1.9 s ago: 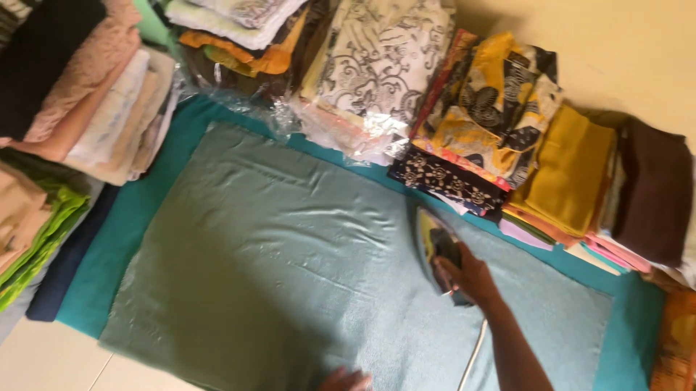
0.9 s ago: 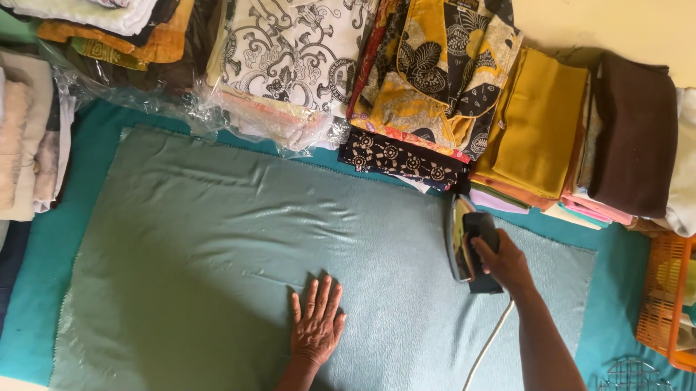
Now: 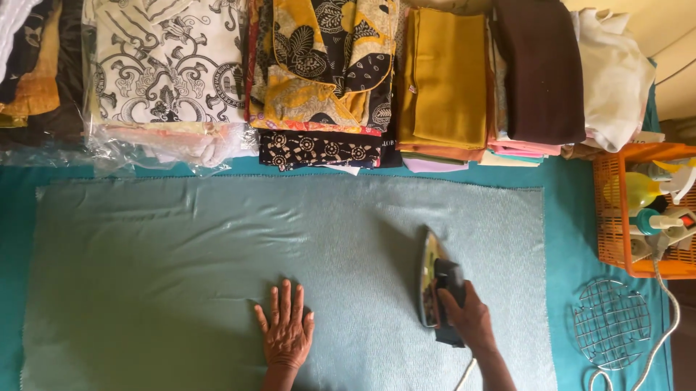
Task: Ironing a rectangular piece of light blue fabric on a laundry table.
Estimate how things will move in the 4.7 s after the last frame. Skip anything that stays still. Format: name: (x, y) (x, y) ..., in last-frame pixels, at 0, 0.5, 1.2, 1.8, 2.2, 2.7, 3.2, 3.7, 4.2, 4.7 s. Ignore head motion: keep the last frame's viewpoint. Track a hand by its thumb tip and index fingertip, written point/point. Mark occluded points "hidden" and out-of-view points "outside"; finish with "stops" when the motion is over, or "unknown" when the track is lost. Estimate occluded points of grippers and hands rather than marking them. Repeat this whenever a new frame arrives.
black and silver clothes iron: (442, 288) (518, 302) (378, 381) outside outside outside outside (348, 374) (296, 379) (228, 389)
left hand: (310, 313)/(298, 287) (313, 311)/(299, 285) outside/(242, 385) outside outside outside outside outside outside (79, 389)/(68, 389)
right hand: (441, 294)/(450, 292) (526, 304)/(530, 311) (379, 386)/(389, 380) outside outside outside outside (348, 374)/(355, 380) (294, 388)/(302, 388) outside

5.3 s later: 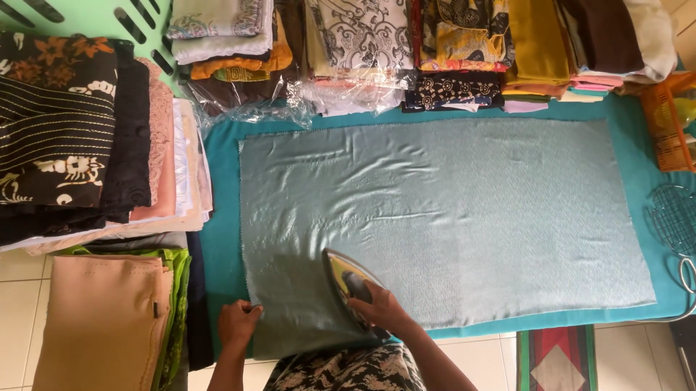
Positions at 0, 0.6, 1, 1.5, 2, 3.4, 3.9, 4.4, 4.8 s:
black and silver clothes iron: (353, 290) (420, 262) (463, 245) (441, 231) (410, 223) (311, 243) (276, 257) (250, 271) (258, 276)
left hand: (261, 306)/(250, 307) (262, 303)/(252, 307) (263, 303)/(254, 307) (263, 305)/(254, 308) (263, 303)/(254, 307) (258, 306)/(253, 308) (256, 310)/(250, 313) (255, 309)/(250, 310) (249, 303)/(238, 299)
right hand: (351, 304)/(356, 292) (424, 261)/(424, 262) (471, 238)/(471, 247) (445, 226)/(448, 235) (411, 219)/(415, 227) (309, 243)/(317, 245) (273, 258)/(283, 259) (244, 272)/(252, 267) (255, 279)/(262, 271)

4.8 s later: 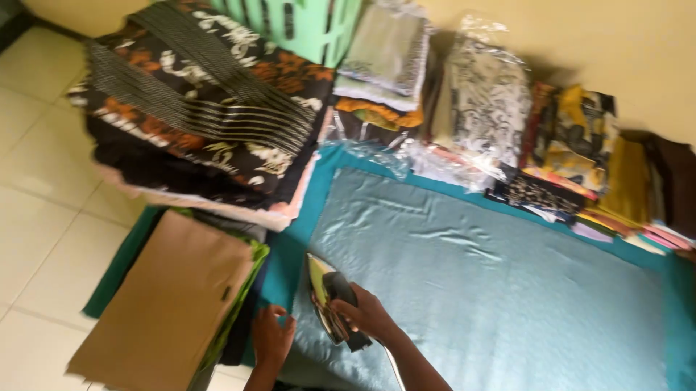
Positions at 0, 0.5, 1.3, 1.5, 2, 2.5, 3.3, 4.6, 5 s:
black and silver clothes iron: (335, 301) (487, 321) (501, 271) (498, 261) (484, 239) (467, 230) (430, 214) (374, 211) (360, 210)
left hand: (298, 320)/(289, 312) (376, 276)/(374, 245) (379, 268)/(372, 242) (378, 267)/(372, 241) (378, 266)/(372, 239) (378, 265)/(372, 238) (374, 266)/(367, 239) (309, 303)/(295, 299) (308, 304)/(298, 303)
right hand: (335, 304)/(338, 297) (498, 313)/(494, 324) (511, 264)/(506, 276) (508, 254)/(503, 265) (493, 231)/(490, 242) (474, 219)/(470, 229) (434, 204)/(433, 213) (377, 200)/(378, 211) (360, 197)/(364, 208)

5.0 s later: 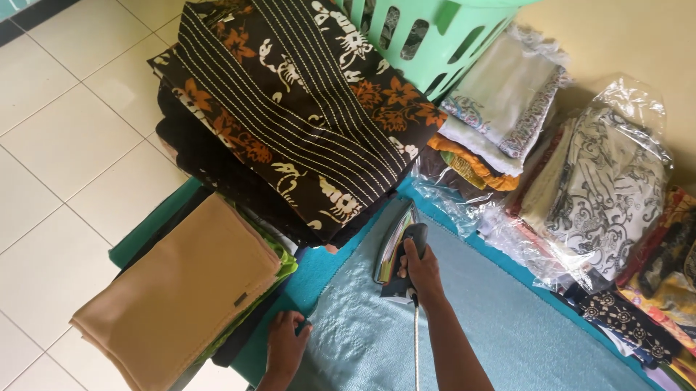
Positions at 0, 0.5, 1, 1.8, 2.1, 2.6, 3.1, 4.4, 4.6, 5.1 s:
black and silver clothes iron: (401, 253) (387, 254) (367, 269) (401, 321) (367, 312) (329, 313) (410, 388) (314, 360) (297, 372) outside
left hand: (311, 326)/(300, 321) (307, 328)/(299, 321) (301, 332)/(296, 320) (284, 386)/(272, 388) (281, 389)/outside (280, 388)/(275, 388) (278, 386)/(273, 389) (278, 383)/(277, 378) stops
right hand: (407, 241)/(406, 251) (390, 242)/(391, 250) (368, 257)/(370, 264) (401, 323)/(408, 324) (363, 316)/(369, 314) (325, 317)/(332, 312) outside (309, 380)/(314, 364) (289, 390)/(296, 362) outside

